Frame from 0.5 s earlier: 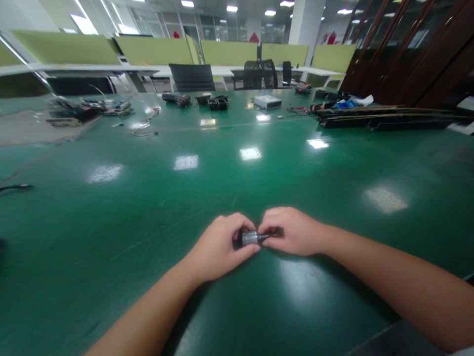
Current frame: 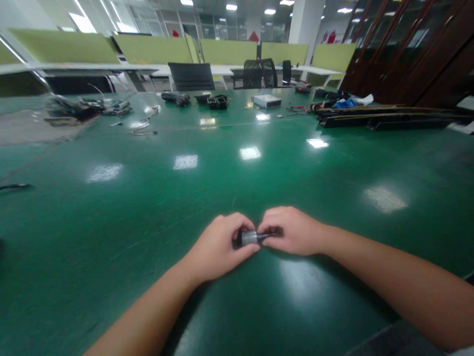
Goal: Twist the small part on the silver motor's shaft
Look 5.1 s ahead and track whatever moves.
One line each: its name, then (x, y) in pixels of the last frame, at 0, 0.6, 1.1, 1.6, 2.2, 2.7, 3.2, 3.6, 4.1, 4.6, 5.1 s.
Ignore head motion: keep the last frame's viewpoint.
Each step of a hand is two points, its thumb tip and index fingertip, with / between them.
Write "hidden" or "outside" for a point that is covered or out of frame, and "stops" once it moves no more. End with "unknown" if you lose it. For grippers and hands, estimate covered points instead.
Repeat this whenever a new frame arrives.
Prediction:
small dark shaft part: (261, 236) (262, 235) (263, 236) (265, 236) (270, 236) (281, 231) (278, 234) (263, 236) stops
right hand: (266, 243)/(259, 239) (264, 242)/(259, 240) (265, 242)/(260, 239) (268, 242)/(264, 239) (273, 241)/(270, 240) (285, 234)/(281, 235) (281, 240)/(276, 238) (268, 242)/(259, 237) (265, 243)/(259, 238) stops

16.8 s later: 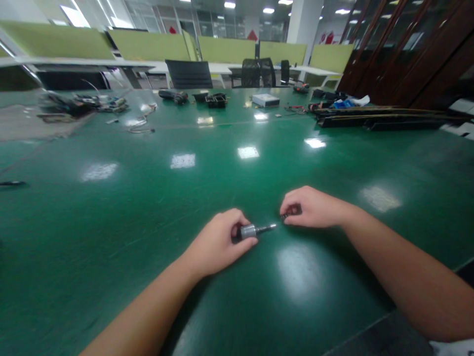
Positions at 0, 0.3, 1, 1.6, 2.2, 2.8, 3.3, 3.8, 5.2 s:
small dark shaft part: (284, 217) (278, 223) (261, 228) (261, 226) (260, 228) (263, 230) (263, 231) (266, 231) (283, 224)
right hand: (287, 223)/(284, 220) (280, 227)/(277, 226) (262, 235)/(259, 231) (264, 231)/(259, 229) (266, 235)/(260, 230) (267, 236)/(262, 233) (268, 236)/(263, 233) (270, 236)/(264, 233) (288, 229)/(283, 227)

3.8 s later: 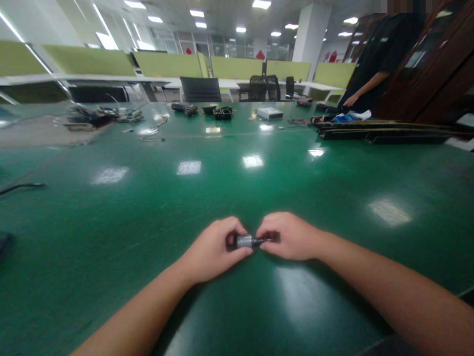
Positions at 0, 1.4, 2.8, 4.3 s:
small dark shaft part: (260, 240) (277, 235) (258, 241) (268, 241)
right hand: (264, 246)/(259, 243) (281, 240)/(277, 238) (262, 247)/(255, 243) (273, 246)/(271, 243)

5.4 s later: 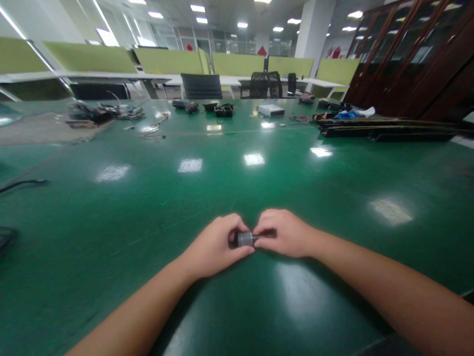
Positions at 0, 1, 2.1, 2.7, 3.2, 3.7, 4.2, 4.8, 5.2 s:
small dark shaft part: (256, 237) (257, 240) (262, 239) (276, 234) (273, 235) (256, 239) stops
right hand: (256, 245)/(254, 241) (261, 245)/(256, 242) (266, 245)/(264, 242) (280, 238)/(277, 237) (277, 241)/(273, 238) (257, 244)/(255, 241) (259, 245)/(256, 242) stops

